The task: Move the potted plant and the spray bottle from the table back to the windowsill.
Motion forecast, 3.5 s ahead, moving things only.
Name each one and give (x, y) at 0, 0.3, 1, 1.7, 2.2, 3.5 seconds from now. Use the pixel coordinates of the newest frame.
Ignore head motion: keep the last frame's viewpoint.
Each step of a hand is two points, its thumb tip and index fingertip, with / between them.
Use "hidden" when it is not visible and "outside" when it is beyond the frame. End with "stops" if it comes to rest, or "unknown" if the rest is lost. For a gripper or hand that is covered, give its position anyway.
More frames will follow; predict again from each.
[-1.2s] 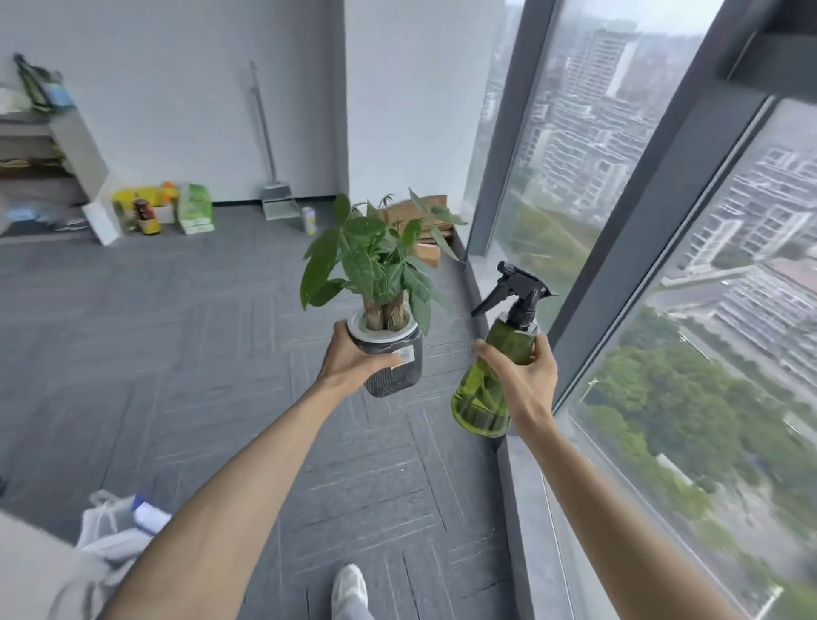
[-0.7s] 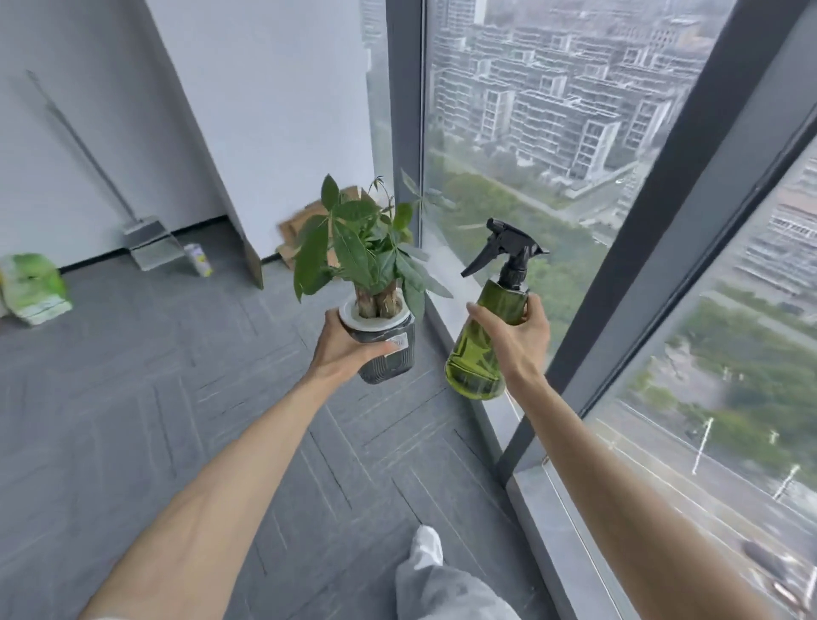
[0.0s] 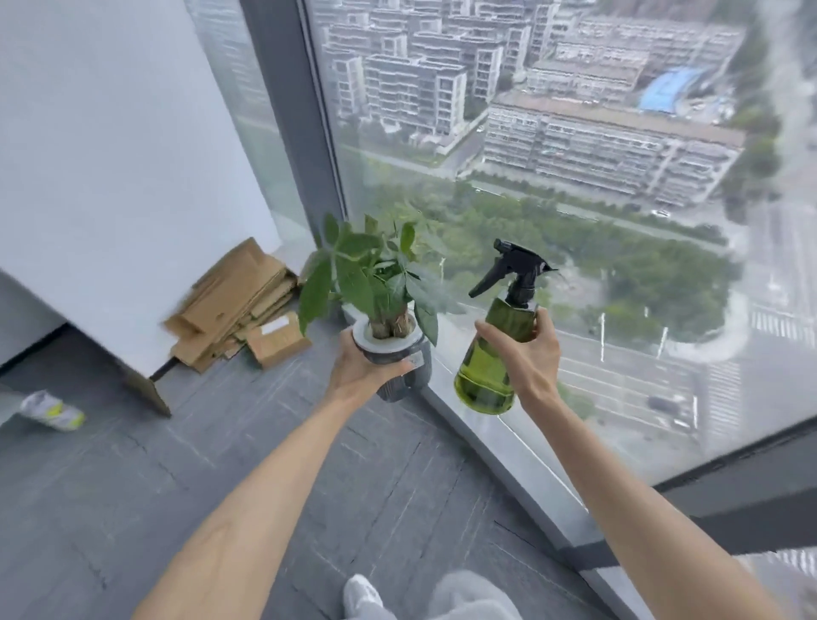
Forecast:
potted green plant: (386, 322) (409, 262) (440, 267) (479, 378) (502, 422) (505, 422)
green spray bottle with black trigger: (499, 337) (497, 291) (484, 302) (505, 435) (531, 468) (539, 467)
left hand: (419, 361)/(378, 328) (425, 298)/(398, 271) (432, 299)/(428, 270) (470, 404)/(470, 378) (495, 443)/(493, 424) (481, 439)/(495, 415)
right hand: (478, 321)/(508, 318) (478, 273)/(506, 278) (474, 288)/(499, 299) (498, 422)/(516, 434) (524, 456)/(540, 466) (519, 459)/(557, 476)

